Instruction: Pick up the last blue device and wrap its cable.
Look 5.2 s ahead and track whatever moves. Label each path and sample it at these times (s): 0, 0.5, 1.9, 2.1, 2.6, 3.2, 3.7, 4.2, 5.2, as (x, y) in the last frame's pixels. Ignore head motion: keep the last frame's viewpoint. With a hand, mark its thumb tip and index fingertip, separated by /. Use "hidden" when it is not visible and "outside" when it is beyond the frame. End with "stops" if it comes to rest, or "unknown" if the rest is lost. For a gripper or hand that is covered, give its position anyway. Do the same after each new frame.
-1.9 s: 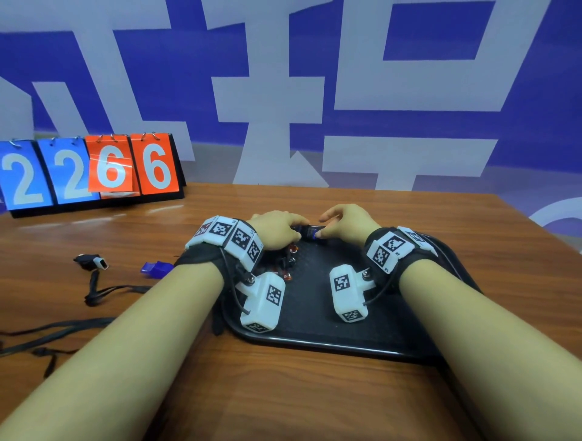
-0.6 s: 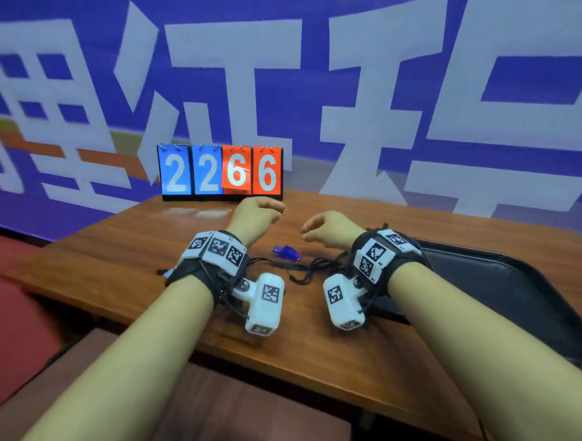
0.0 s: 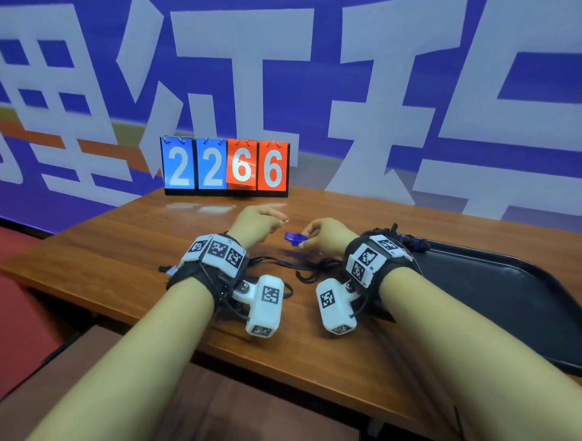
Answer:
blue whistle with black cord: (296, 239) (351, 200) (380, 186) (395, 188) (393, 222) (400, 239) (410, 245) (406, 245) (395, 222)
left hand: (280, 219)/(289, 219) (343, 192)/(344, 200) (366, 181)/(367, 177) (381, 182)/(381, 184) (389, 217)/(390, 220) (389, 232)/(398, 231) (397, 235)/(406, 236) (396, 238)/(393, 244) (376, 217)/(377, 232)
right hand: (299, 246)/(303, 240) (353, 212)/(351, 198) (462, 132)/(450, 134) (447, 140)/(434, 134) (410, 213)/(404, 208) (407, 229)/(403, 221) (407, 227)/(400, 222) (403, 229)/(395, 233) (391, 234)/(384, 240)

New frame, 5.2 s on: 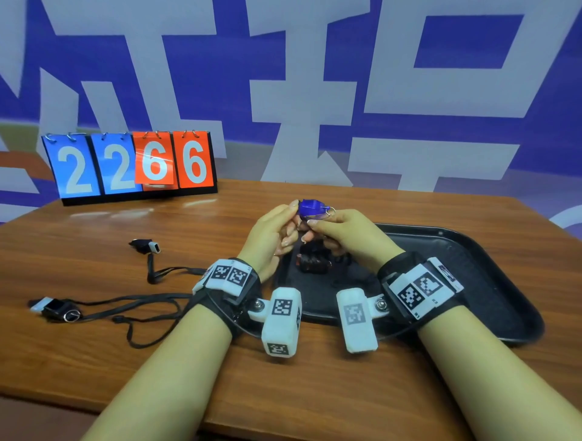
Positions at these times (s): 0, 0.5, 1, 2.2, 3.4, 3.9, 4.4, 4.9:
blue whistle with black cord: (311, 209) (321, 221) (333, 233) (309, 220) (314, 209) (310, 219) (332, 236) (324, 211)
left hand: (294, 205)/(295, 222) (302, 213)/(298, 230) (317, 223)/(307, 237) (302, 213)/(294, 230) (301, 208)/(300, 224) (305, 215)/(300, 230) (322, 228)/(315, 244) (306, 211)/(320, 213)
right hand: (311, 222)/(303, 230) (298, 215)/(302, 241) (324, 199)/(337, 223) (315, 208)/(328, 232) (310, 224)/(305, 245) (316, 207)/(331, 235) (328, 201)/(343, 225) (326, 208)/(333, 225)

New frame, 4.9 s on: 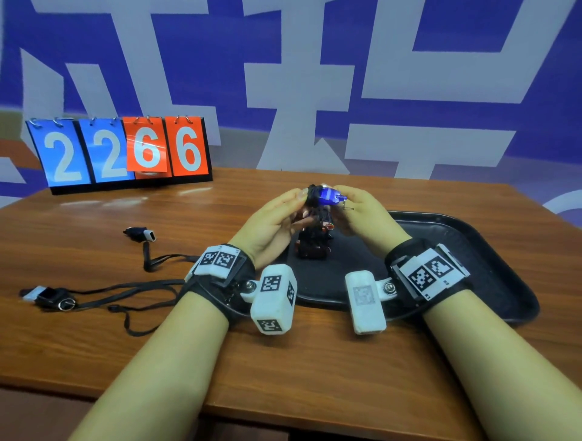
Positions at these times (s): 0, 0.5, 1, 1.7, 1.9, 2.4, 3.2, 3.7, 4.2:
blue whistle with black cord: (324, 196) (316, 190) (318, 205) (319, 193) (316, 186) (317, 188) (320, 191) (310, 186) (302, 188)
left hand: (306, 196)/(319, 198) (300, 192)/(306, 196) (313, 209)/(310, 217) (301, 187)/(315, 190) (300, 188)/(309, 180) (309, 206)/(308, 184) (310, 209)/(318, 191) (307, 200)/(314, 186) (303, 201)/(304, 186)
right hand: (326, 193)/(333, 210) (316, 200)/(307, 217) (318, 189)/(318, 221) (311, 197)/(298, 205) (315, 196)/(304, 198) (310, 185)/(303, 203) (311, 190)/(313, 209) (324, 184)/(322, 202) (323, 195)/(310, 213)

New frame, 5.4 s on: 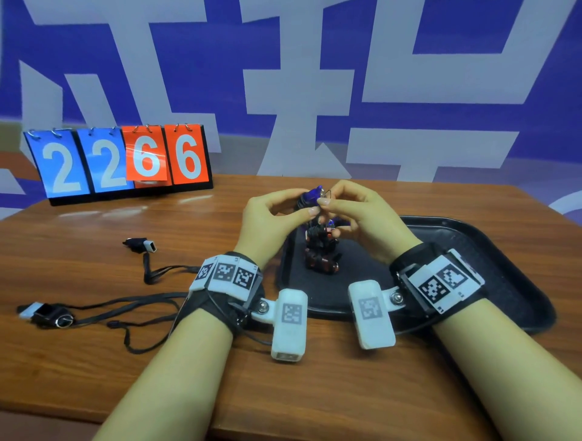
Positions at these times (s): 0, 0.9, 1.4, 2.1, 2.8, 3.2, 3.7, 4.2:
blue whistle with black cord: (312, 196) (313, 202) (313, 203) (314, 205) (317, 207) (316, 207) (319, 210) (315, 205)
left hand: (314, 211)/(309, 192) (312, 214)/(309, 199) (307, 210)/(312, 202) (310, 211)/(313, 202) (310, 214)/(313, 204) (312, 213)/(313, 204) (314, 219)/(316, 207) (308, 206)/(319, 200)
right hand: (319, 202)/(332, 205) (321, 213)/(321, 209) (325, 208)/(317, 205) (328, 210)/(322, 208) (329, 211)/(322, 211) (327, 211)/(323, 215) (323, 213)/(317, 218) (330, 206)/(326, 208)

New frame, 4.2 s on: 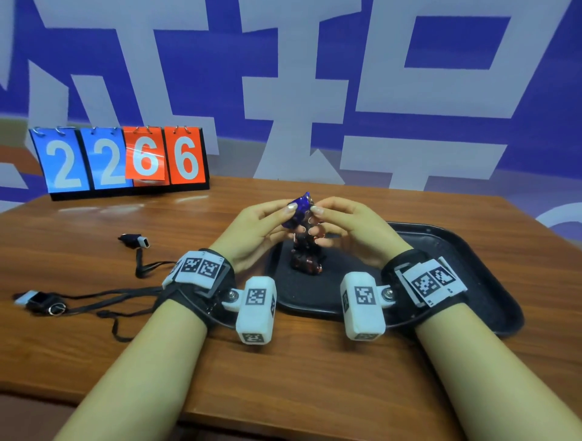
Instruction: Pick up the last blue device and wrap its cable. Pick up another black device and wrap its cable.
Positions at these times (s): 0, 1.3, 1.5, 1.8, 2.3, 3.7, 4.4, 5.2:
blue whistle with black cord: (300, 208) (310, 219) (323, 208) (347, 215) (346, 229) hidden (319, 227) (319, 227)
left hand: (293, 209)/(305, 204) (304, 215)/(306, 214) (313, 209)/(314, 199) (336, 218)/(334, 207) (319, 228)/(343, 223) (200, 196)/(214, 189) (84, 241)/(103, 227) (121, 211)/(145, 247)
right hand: (314, 209)/(310, 212) (318, 221)/(316, 214) (336, 211)/(332, 202) (354, 222)/(353, 211) (352, 240)/(352, 229) (230, 200)/(227, 198) (89, 296)/(89, 287) (141, 196)/(126, 196)

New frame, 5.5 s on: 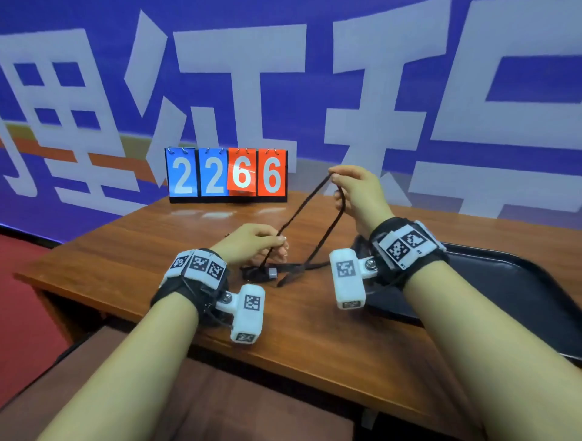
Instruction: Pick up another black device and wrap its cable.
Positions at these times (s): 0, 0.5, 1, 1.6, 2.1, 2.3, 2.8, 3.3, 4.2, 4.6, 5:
black whistle with black cord: (260, 273) (281, 278) (301, 283) (317, 251) (365, 214) (363, 218) (356, 220) (372, 223) (385, 225) (378, 212) (397, 250)
left hand: (285, 236)/(288, 247) (329, 210)/(337, 219) (291, 246)/(291, 237) (335, 240)/(325, 256) (372, 205)/(375, 218) (363, 210)/(371, 221) (348, 219)/(349, 221) (366, 233)/(367, 230) (374, 232)/(374, 235) (367, 217)/(371, 230) (383, 244)/(377, 253)
right hand: (337, 180)/(330, 174) (358, 230)/(363, 213) (299, 282)/(309, 277) (330, 252)/(331, 248) (380, 207)/(357, 229) (374, 229)/(368, 235) (403, 228)/(395, 218) (395, 220)/(390, 222) (377, 236)/(374, 230) (383, 228)/(379, 225) (382, 239)/(380, 241)

